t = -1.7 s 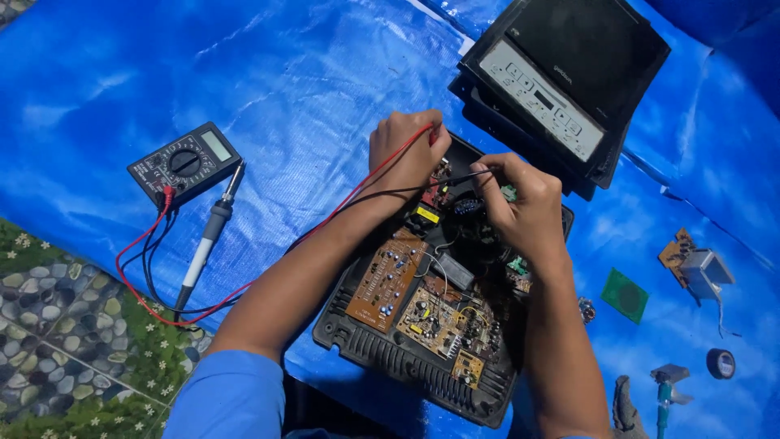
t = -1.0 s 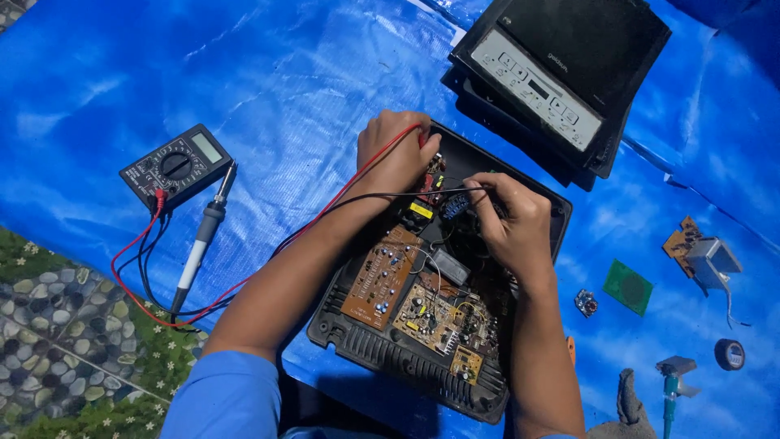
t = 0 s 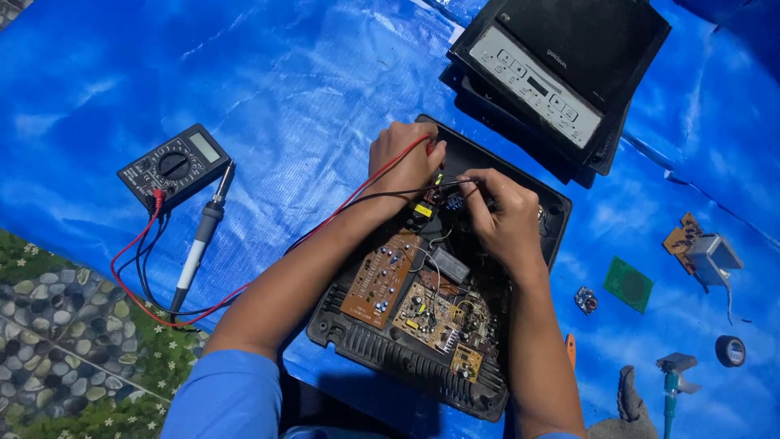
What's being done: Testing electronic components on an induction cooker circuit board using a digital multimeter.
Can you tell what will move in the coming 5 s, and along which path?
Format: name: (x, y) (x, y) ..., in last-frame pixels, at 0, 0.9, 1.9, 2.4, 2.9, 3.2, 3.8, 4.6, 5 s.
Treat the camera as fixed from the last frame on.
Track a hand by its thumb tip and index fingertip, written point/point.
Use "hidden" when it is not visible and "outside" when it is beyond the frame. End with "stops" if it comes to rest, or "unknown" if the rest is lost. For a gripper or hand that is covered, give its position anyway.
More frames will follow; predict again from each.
red multimeter probe: (430, 146) (430, 145) (435, 148) (432, 144) (426, 133) (424, 129) (424, 134) (421, 134) (415, 130)
black multimeter probe: (466, 189) (463, 188) (462, 188) (467, 189) (478, 193) (482, 195) (481, 191) (477, 192) (541, 161)
left hand: (439, 143)/(426, 157) (439, 145)/(427, 155) (439, 149)/(431, 156) (439, 140)/(430, 150) (435, 132)/(424, 143) (437, 124)/(421, 138) (447, 119)/(425, 136) (434, 119)/(420, 139) (436, 112)/(420, 134)
right hand: (468, 181)/(462, 180) (466, 179)/(461, 177) (463, 177)/(460, 177) (471, 178)/(466, 176) (481, 175)/(476, 176) (488, 172)/(484, 172) (484, 168)/(479, 158) (481, 165)/(473, 159) (555, 162)/(548, 157)

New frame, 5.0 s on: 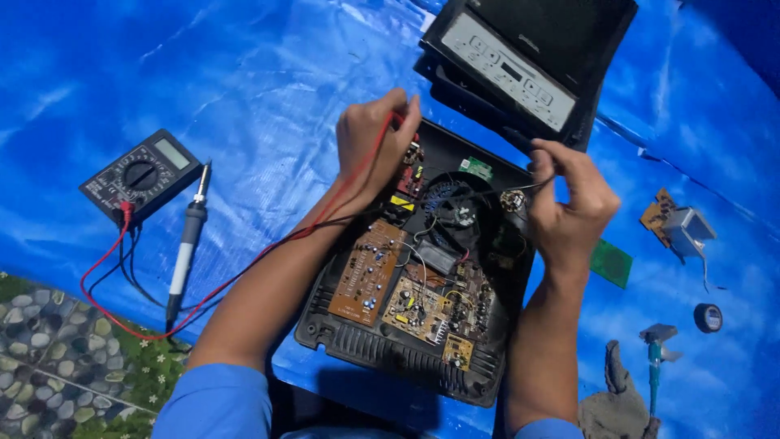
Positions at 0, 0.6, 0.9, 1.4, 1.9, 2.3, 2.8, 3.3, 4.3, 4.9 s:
red multimeter probe: (399, 121) (440, 112) (506, 112) (515, 136) (512, 147) (512, 149) (515, 150) (518, 151) (517, 154) (515, 157)
black multimeter probe: (526, 148) (587, 168) (586, 180) (576, 178) (565, 178) (559, 179) (554, 180) stops
left hand: (419, 101)/(404, 124) (460, 86)/(451, 110) (529, 100)/(514, 111) (532, 126)/(513, 140) (526, 142)/(508, 154) (527, 145)/(510, 155) (525, 146)/(510, 157) (525, 148)/(513, 158) (523, 151)/(513, 161) (520, 152)/(511, 162)
right hand: (540, 149)/(533, 143) (606, 173)/(606, 162) (601, 177)/(601, 169) (592, 168)/(580, 172) (579, 168)/(569, 173) (570, 168)/(561, 175) (567, 171)/(558, 179) stops

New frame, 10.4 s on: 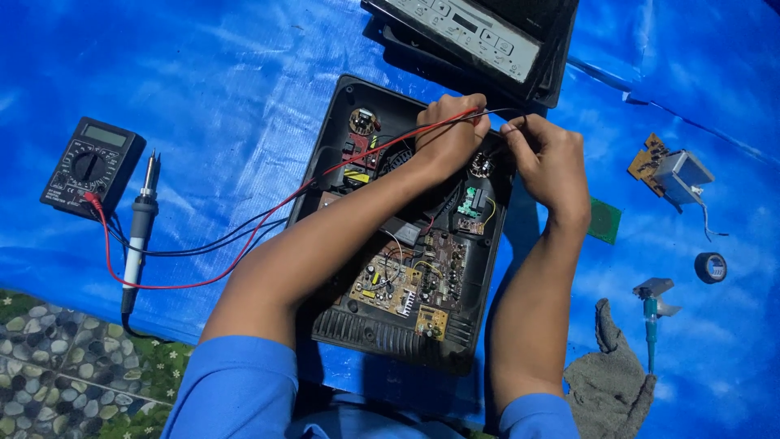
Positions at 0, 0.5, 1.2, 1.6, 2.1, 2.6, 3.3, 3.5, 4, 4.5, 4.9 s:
black multimeter probe: (502, 140) (503, 140) (501, 142) (502, 141) (509, 141) (516, 145) (506, 155) (503, 156) stops
left hand: (478, 117)/(475, 122) (476, 116)/(474, 124) (477, 117)/(474, 126) (479, 117)/(475, 127) (480, 115)/(473, 125) (492, 101)/(481, 116) (485, 110)/(474, 129) (485, 109)/(474, 125) (483, 108)/(473, 123) (473, 111)/(463, 124) (473, 114)/(464, 127)
right hand: (512, 127)/(507, 135) (514, 128)/(508, 134) (511, 129)/(506, 136) (512, 128)/(507, 135) (519, 126)/(514, 133) (527, 131)/(528, 130) (512, 154)/(515, 150) (510, 154)/(513, 149) (509, 153)/(513, 149) (508, 152)/(512, 147) (509, 142)/(504, 145)

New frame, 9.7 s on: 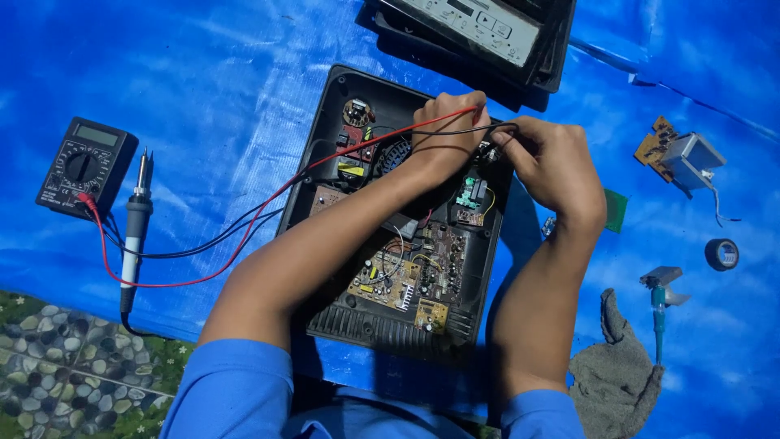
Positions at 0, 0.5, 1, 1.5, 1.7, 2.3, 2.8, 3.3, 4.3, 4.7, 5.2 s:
red multimeter probe: (477, 116) (464, 107) (395, 129) (276, 184) (251, 207) (262, 195) (263, 201) (274, 194) (267, 193) stops
black multimeter probe: (497, 145) (501, 144) (439, 168) (348, 227) (328, 227) (307, 214) (307, 196) (299, 202) stops
left hand: (477, 109)/(473, 120) (473, 96)/(462, 112) (405, 106)/(395, 133) (292, 150)/(286, 186) (256, 174)/(256, 207) (265, 166)/(265, 197) (263, 176)/(266, 204) (274, 170)/(273, 191) (275, 171)/(269, 191) stops
right hand: (503, 134)/(499, 134) (506, 141)/(507, 127) (449, 177)/(447, 161) (356, 229)/(345, 220) (330, 224)/(319, 215) (304, 207)/(302, 203) (307, 190)/(305, 185) (294, 200)/(295, 190) (306, 202)/(300, 187) (299, 204)/(298, 186) (296, 207)/(297, 191)

